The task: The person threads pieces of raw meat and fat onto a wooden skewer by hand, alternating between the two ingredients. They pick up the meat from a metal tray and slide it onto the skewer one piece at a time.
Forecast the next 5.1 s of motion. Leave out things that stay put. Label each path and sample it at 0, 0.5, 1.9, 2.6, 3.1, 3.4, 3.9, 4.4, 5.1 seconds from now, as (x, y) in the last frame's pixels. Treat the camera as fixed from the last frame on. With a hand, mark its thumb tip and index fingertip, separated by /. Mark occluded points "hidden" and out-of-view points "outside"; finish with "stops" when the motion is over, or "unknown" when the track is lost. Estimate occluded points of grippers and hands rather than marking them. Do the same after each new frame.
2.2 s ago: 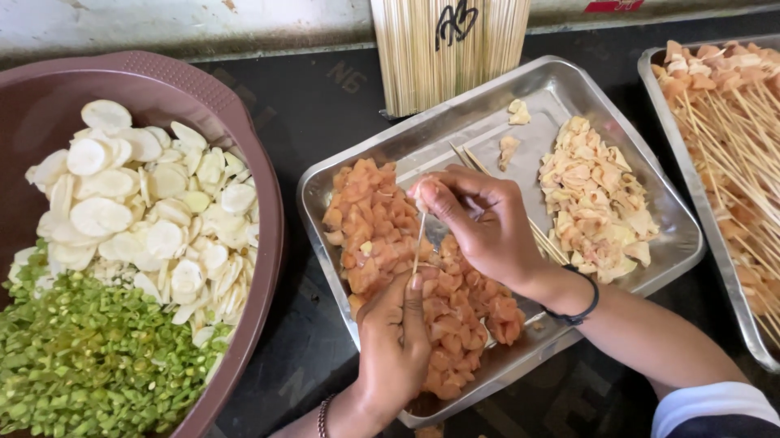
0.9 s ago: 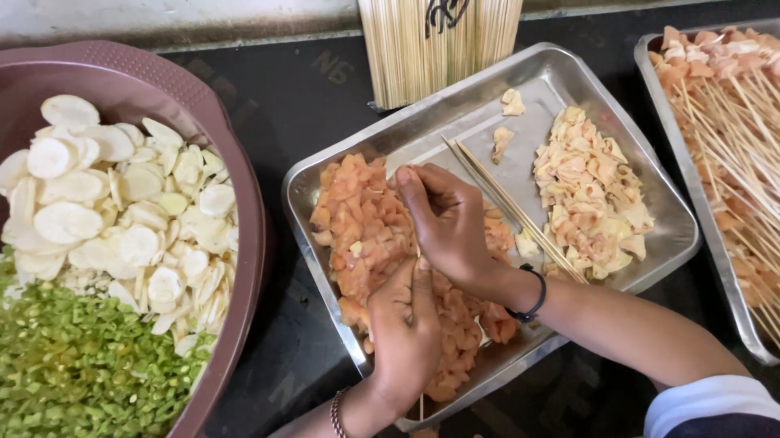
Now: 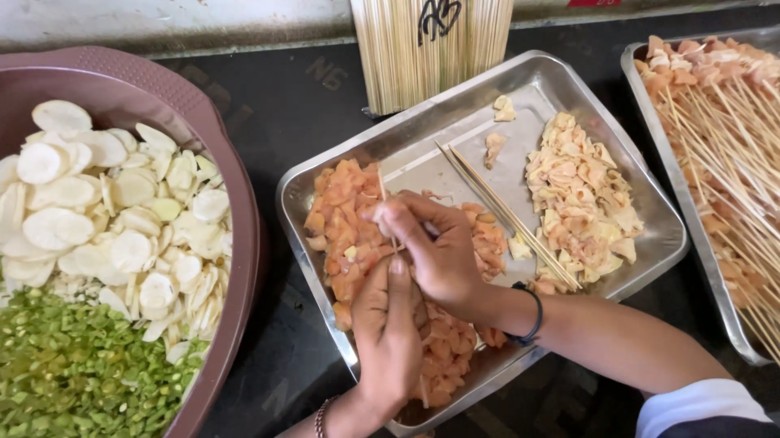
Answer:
wooden skewer: (396, 251) (416, 257) (412, 257) (375, 258) (392, 263) (410, 267) (404, 266) (399, 265) (404, 271)
pink piece of raw meat: (383, 219) (405, 204) (403, 206) (370, 206) (394, 210) (420, 217) (414, 215) (405, 216) (412, 221)
pale strip of fat: (494, 147) (494, 147) (494, 147) (490, 145) (452, 124) (433, 139) (436, 145) (430, 157) (432, 161)
left hand: (400, 270)/(418, 289) (414, 272)/(434, 301) (414, 276)/(435, 298) (371, 275)/(396, 295) (386, 281)/(409, 300) (403, 285)/(420, 308) (398, 283)/(420, 304) (394, 284)/(416, 303) (401, 286)/(417, 306)
right hand: (387, 209)/(375, 230) (411, 200)/(397, 229) (424, 199)/(400, 229) (513, 153)/(491, 138) (453, 142)/(448, 132) (437, 156)/(419, 146) (437, 160)/(421, 146) (425, 174)/(415, 163) (428, 180)/(418, 180)

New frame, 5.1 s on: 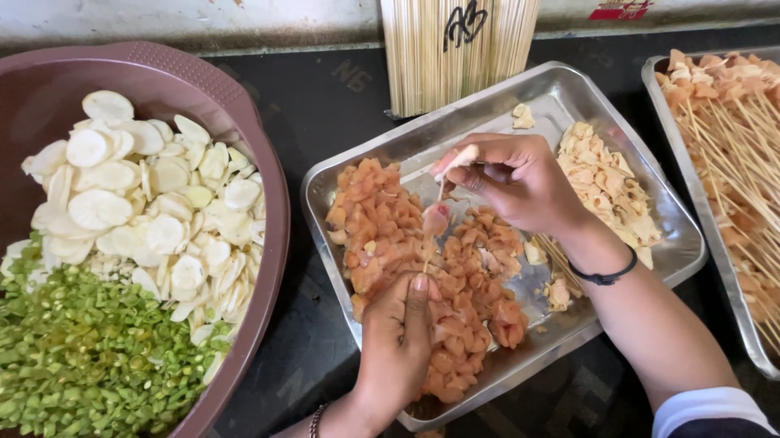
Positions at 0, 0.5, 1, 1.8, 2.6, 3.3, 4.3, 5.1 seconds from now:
pale strip of fat: (459, 161) (458, 155) (461, 163) (438, 179) (452, 166) (478, 151) (458, 193) (444, 184)
right hand: (453, 181)/(443, 180) (453, 181)/(441, 164) (461, 188)/(448, 166) (446, 198)/(433, 197) (455, 181)/(443, 169) (465, 157)/(458, 143) (447, 181)/(435, 175) (441, 183)/(438, 171)

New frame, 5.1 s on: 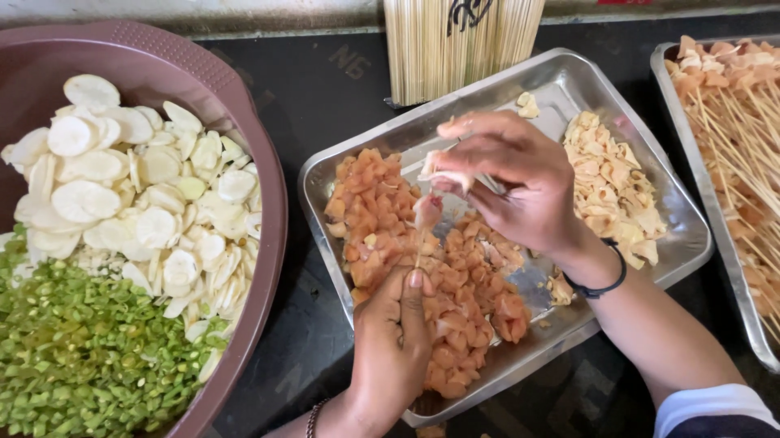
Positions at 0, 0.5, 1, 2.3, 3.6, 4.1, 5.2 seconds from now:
pink piece of raw meat: (428, 212) (428, 213) (432, 212) (437, 216) (432, 222) (438, 218) (444, 221)
pale strip of fat: (446, 174) (447, 159) (458, 165) (460, 177) (457, 194) (462, 177) (469, 164)
right hand: (441, 173)/(439, 160) (448, 179)/(442, 153) (455, 173)/(447, 166) (463, 172)/(444, 162) (438, 207)/(434, 200) (448, 176)/(447, 174) (461, 163)/(458, 159)

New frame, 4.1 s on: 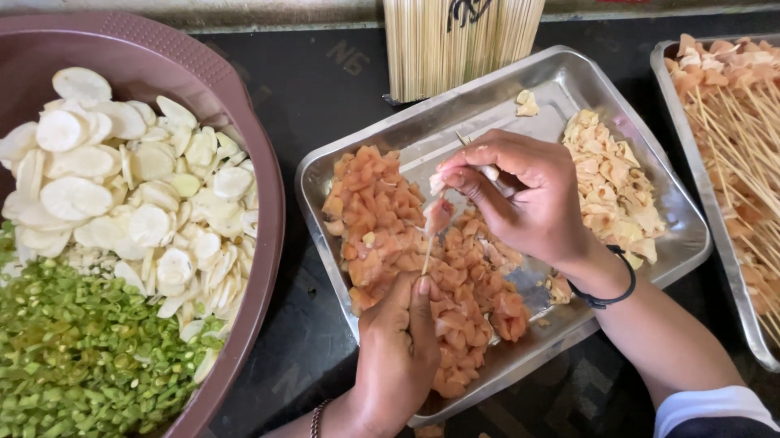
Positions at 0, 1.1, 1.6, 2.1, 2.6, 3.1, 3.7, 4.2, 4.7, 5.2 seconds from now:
pale strip of fat: (463, 174) (471, 161) (462, 168) (461, 166) (459, 172) (433, 177) (460, 162) (464, 164) (461, 170) (454, 163)
right hand: (449, 173)/(448, 171) (463, 159)/(459, 156) (450, 164)/(445, 159) (444, 172)/(439, 154) (441, 171)/(437, 161) (436, 179)/(430, 174) (446, 177)/(444, 156) (451, 180)/(448, 163) (440, 179)/(441, 169) (438, 177)/(432, 176)

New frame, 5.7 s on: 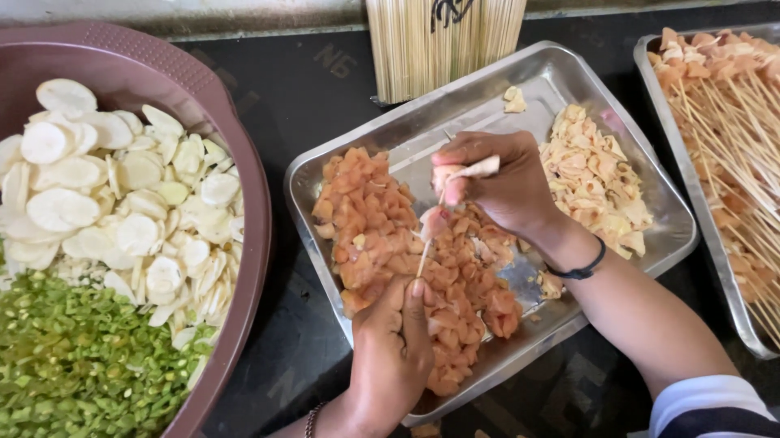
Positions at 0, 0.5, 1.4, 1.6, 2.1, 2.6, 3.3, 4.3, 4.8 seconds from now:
pink piece of raw meat: (434, 223) (433, 223) (415, 215) (420, 215) (427, 219) (425, 224) (421, 219) (428, 224) (434, 227)
pale strip of fat: (467, 172) (461, 171) (424, 174) (434, 164) (428, 166) (422, 177) (422, 185) (432, 184) (442, 180)
left hand: (418, 287)/(426, 304) (421, 287)/(428, 310) (408, 279)/(420, 300) (412, 281)/(423, 298) (418, 285)/(426, 303) (420, 289)/(427, 306) (414, 288)/(426, 307) (417, 290)/(429, 313) (423, 294)/(435, 322)
right hand: (455, 199)/(439, 163) (451, 189)/(450, 171) (414, 187)/(412, 183) (428, 174)/(424, 170) (442, 160)/(423, 170) (437, 172)/(426, 189) (432, 178)/(414, 185) (454, 178)/(429, 201) (457, 169)/(437, 177)

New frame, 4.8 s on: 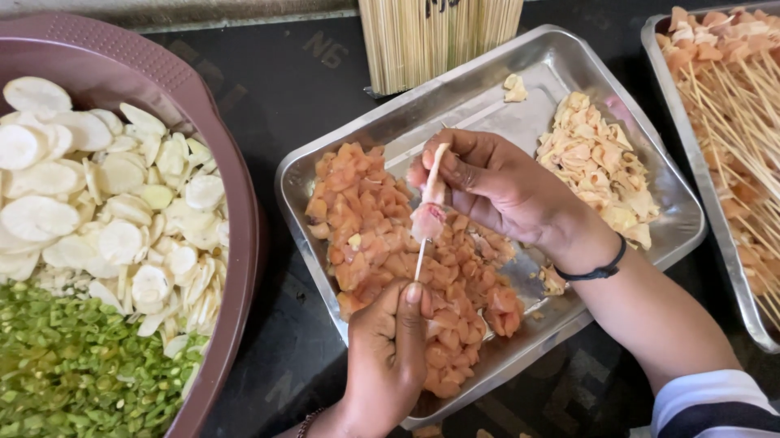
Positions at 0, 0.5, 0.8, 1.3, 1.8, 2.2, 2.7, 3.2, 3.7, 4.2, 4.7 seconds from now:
wooden skewer: (418, 271) (431, 281) (427, 277) (419, 277) (420, 277) (426, 279) (435, 287) (414, 277) (416, 276) (418, 276) (399, 260)
pink piece of raw meat: (428, 221) (447, 233) (442, 230) (431, 226) (431, 223) (436, 229) (451, 242) (426, 226) (429, 228) (433, 229) (416, 212)
pale strip of fat: (435, 174) (455, 197) (451, 190) (439, 182) (438, 180) (440, 190) (458, 212) (436, 183) (438, 193) (438, 200) (422, 181)
left hand: (417, 292)/(430, 320) (426, 300)/(434, 328) (422, 298)/(432, 326) (414, 297)/(431, 329) (417, 300)/(432, 327) (426, 302)/(434, 328) (432, 309)/(435, 333) (412, 295)/(424, 317) (413, 295)/(423, 312) (414, 295)/(423, 310) (400, 277)/(405, 273)
right hand: (451, 162)/(430, 170) (469, 175)/(449, 180) (470, 163)/(452, 151) (455, 150)/(455, 147) (463, 144)/(460, 149) (458, 168)/(444, 155) (469, 207)/(451, 196) (469, 169)/(442, 170) (459, 176)/(446, 184) (455, 195)/(444, 201) (443, 188)/(410, 184)

